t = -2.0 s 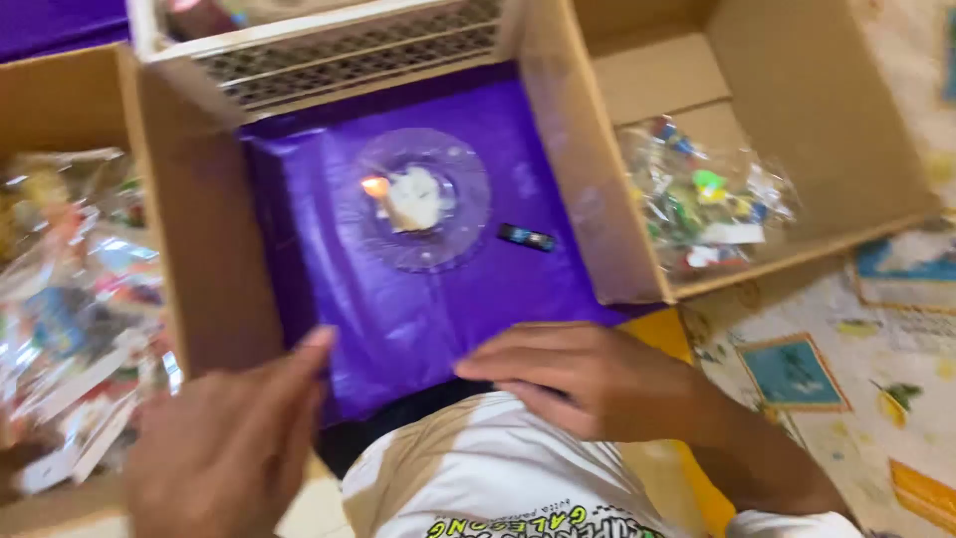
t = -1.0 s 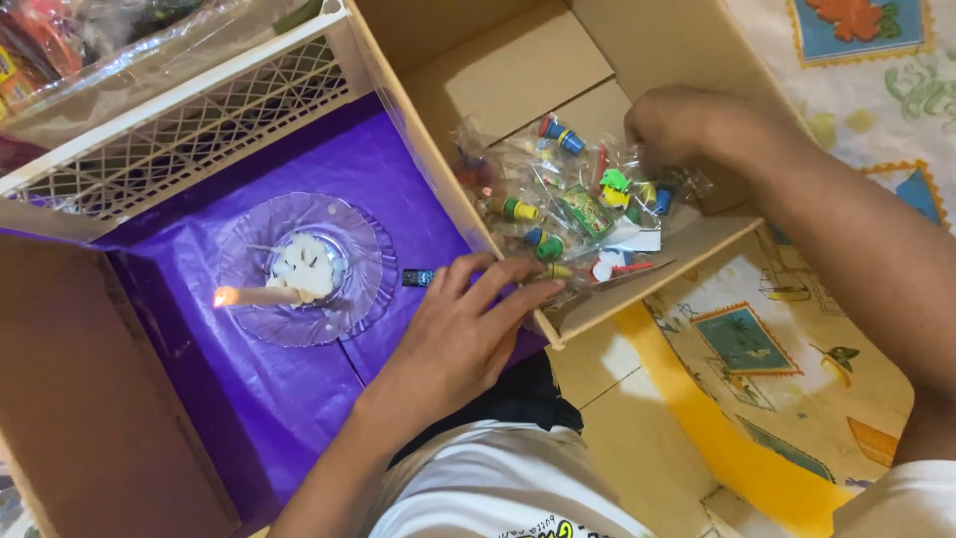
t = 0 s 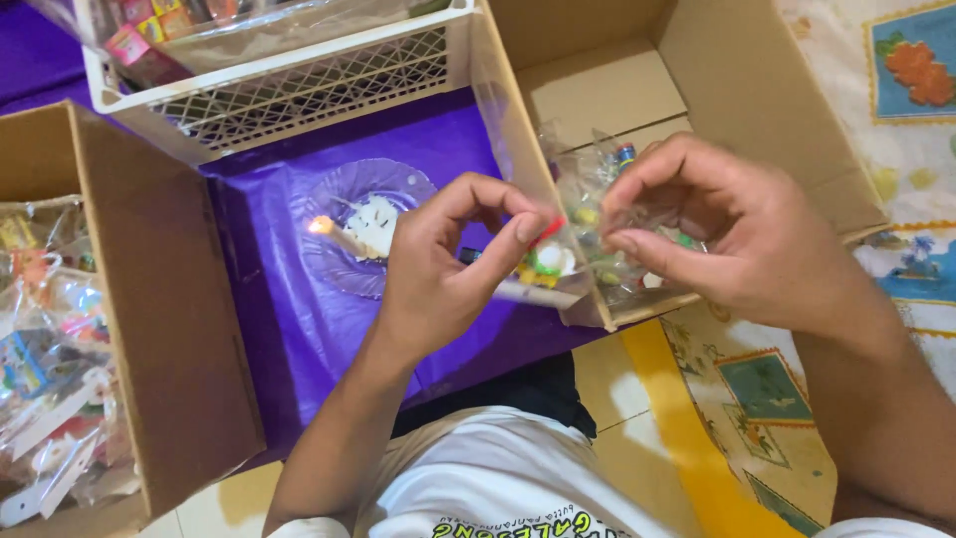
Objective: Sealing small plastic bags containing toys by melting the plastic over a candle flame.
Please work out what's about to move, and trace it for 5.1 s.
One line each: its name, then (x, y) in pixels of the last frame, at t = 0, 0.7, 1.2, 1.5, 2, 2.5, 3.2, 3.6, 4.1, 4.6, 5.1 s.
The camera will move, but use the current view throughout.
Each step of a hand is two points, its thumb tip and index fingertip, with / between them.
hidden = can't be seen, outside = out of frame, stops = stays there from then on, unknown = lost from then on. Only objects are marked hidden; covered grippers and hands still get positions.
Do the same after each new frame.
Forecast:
clear bag with green and yellow toy fish, red stick and white header: (550, 259) (416, 340) (364, 351) (351, 368) (366, 376) (361, 372) (368, 370) (374, 378) (379, 376) (387, 388) (394, 374)
left hand: (536, 215)/(532, 217) (416, 300)/(417, 288) (368, 316)/(357, 273) (365, 314)/(354, 295) (384, 323)/(368, 280) (334, 317)/(343, 313) (348, 320)/(347, 298) (361, 325)/(362, 313) (354, 324)/(359, 316) (368, 332)/(376, 327) (381, 338)/(382, 316)
right hand: (617, 247)/(611, 207) (462, 301)/(463, 277) (404, 283)/(401, 272) (393, 285)/(388, 276) (398, 301)/(396, 285) (379, 334)/(379, 306) (383, 329)/(385, 304) (386, 344)/(390, 329) (383, 344)/(380, 335) (396, 331)/(395, 315) (420, 323)/(416, 324)

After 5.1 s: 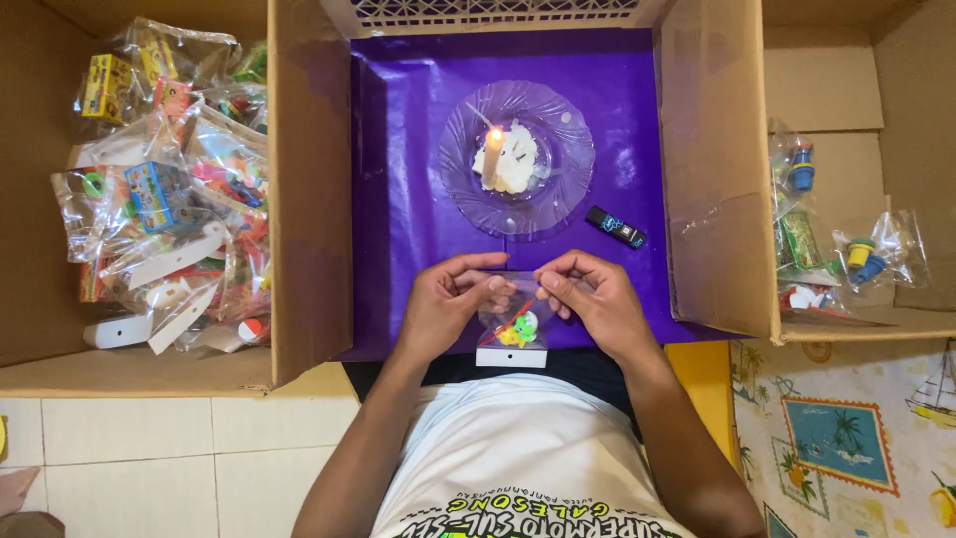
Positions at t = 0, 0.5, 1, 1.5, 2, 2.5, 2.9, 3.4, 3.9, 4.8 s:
clear bag with green and yellow toy fish, red stick and white header: (514, 321) (515, 320) (509, 323) (517, 334) (527, 330) (541, 334) (541, 336) (542, 335) (551, 334) (554, 341)
left hand: (504, 280)/(505, 257) (502, 282)/(502, 271) (494, 277)/(496, 275) (507, 283)/(513, 268) (521, 278)/(525, 269) (532, 280)/(538, 271) (533, 282)/(538, 273) stops
right hand: (546, 277)/(538, 277) (544, 290)/(547, 270) (539, 277)/(537, 279) (542, 282)/(534, 275) (555, 274)/(547, 265) (574, 279)/(567, 270) stops

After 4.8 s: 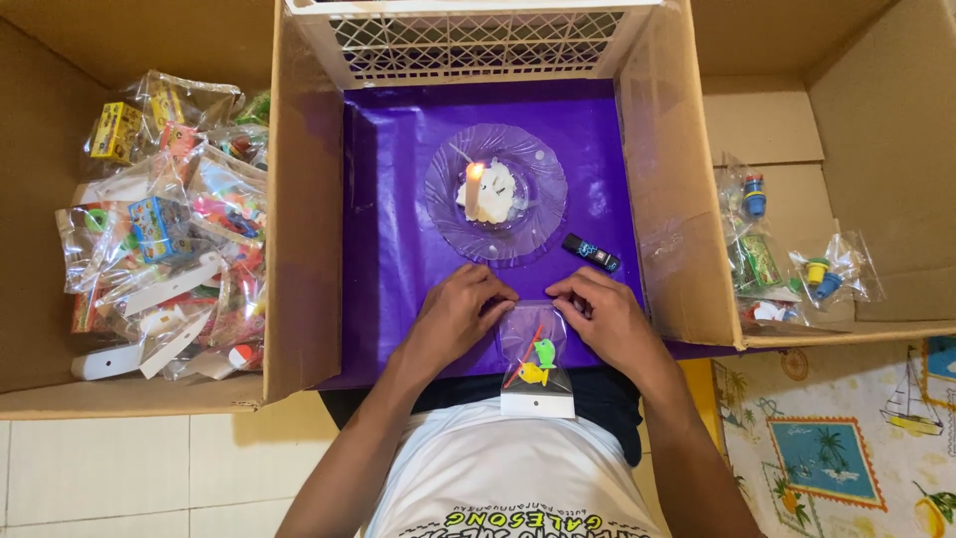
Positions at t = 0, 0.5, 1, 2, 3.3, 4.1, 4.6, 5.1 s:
clear bag with green and yellow toy fish, red stick and white header: (536, 359) (536, 359) (537, 360) (549, 357) (542, 357) (532, 357) (529, 357) (562, 354)

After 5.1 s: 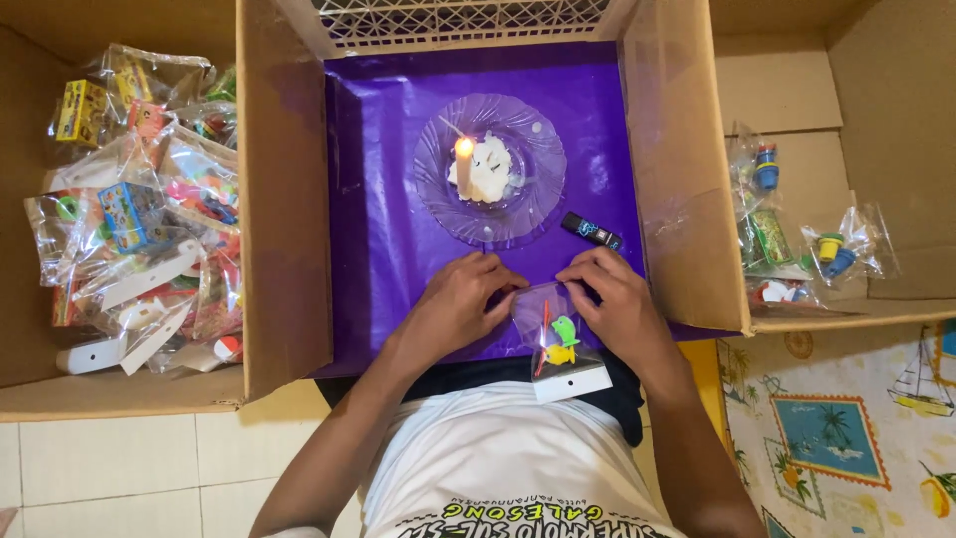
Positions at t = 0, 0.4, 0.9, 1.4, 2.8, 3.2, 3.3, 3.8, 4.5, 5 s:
left hand: (515, 296)/(525, 285) (516, 297)/(522, 289) (510, 302)/(520, 298) (508, 305)/(514, 303) (523, 306)/(524, 309) (516, 316)/(522, 308) (520, 317)/(525, 307) (513, 324)/(515, 315) (538, 291)/(524, 284) (533, 292)/(524, 289)
right hand: (571, 284)/(559, 282) (572, 285)/(558, 285) (571, 289)/(558, 289) (568, 299)/(564, 298) (555, 300)/(541, 300) (569, 304)/(542, 295) (569, 306)/(542, 292) (573, 310)/(545, 293) (560, 303)/(554, 293) (559, 290)/(560, 283)

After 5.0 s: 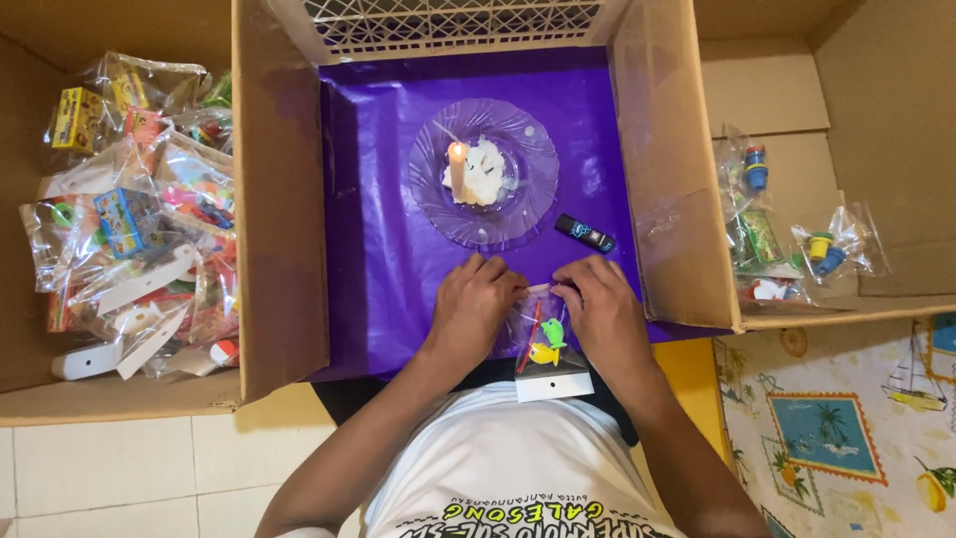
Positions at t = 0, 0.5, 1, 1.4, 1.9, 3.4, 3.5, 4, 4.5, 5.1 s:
left hand: (530, 292)/(520, 289) (527, 296)/(519, 292) (520, 295)/(513, 292) (512, 300)/(512, 292) (507, 297)/(504, 296) (517, 309)/(520, 305) (516, 309)/(522, 303) (505, 314)/(516, 309) (511, 314)/(516, 303) (556, 281)/(556, 291)
right hand: (556, 289)/(556, 282) (559, 297)/(560, 288) (556, 295)/(551, 287) (558, 293)/(547, 284) (560, 291)/(547, 288) (551, 305)/(531, 296) (556, 303)/(534, 293) (569, 309)/(538, 292) (563, 298)/(553, 288) (562, 292)/(555, 292)

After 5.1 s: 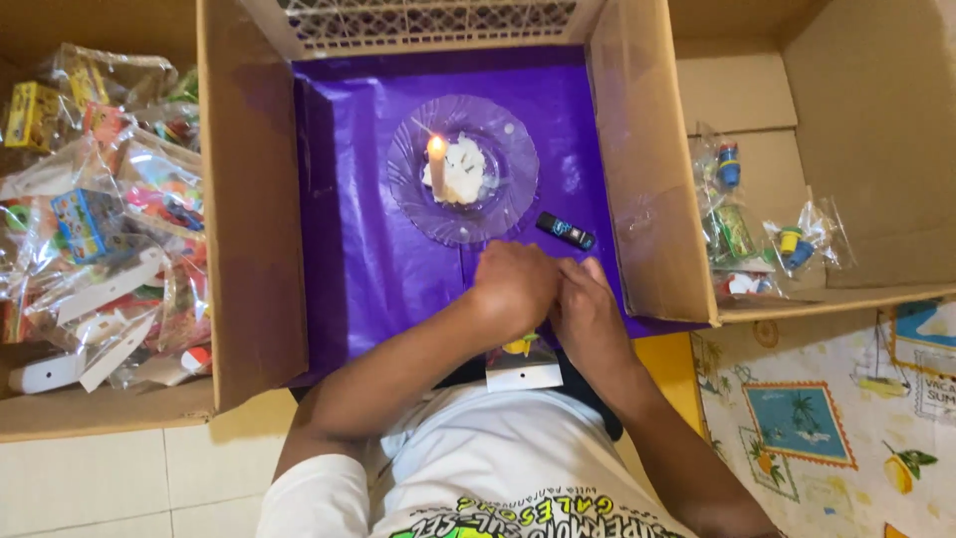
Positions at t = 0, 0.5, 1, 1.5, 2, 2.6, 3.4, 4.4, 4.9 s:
clear bag with green and yellow toy fish, red stick and white header: (523, 347) (530, 338) (519, 344) (505, 315) (485, 300) (460, 277) (425, 256) (411, 246) (396, 228)
left hand: (536, 278)/(537, 288) (490, 298)/(493, 291) (494, 305)/(497, 290) (494, 285)/(497, 280) (478, 277)/(473, 271) (433, 255)/(428, 239) (391, 223)/(391, 222) (377, 213)/(373, 211) (349, 179)/(353, 186)
right hand: (543, 288)/(536, 288) (532, 286)/(536, 291) (534, 299)/(536, 290) (527, 281)/(528, 266) (502, 272)/(502, 265) (489, 247)/(492, 245) (456, 219)/(455, 216) (444, 196)/(445, 198) (429, 176)/(434, 185)

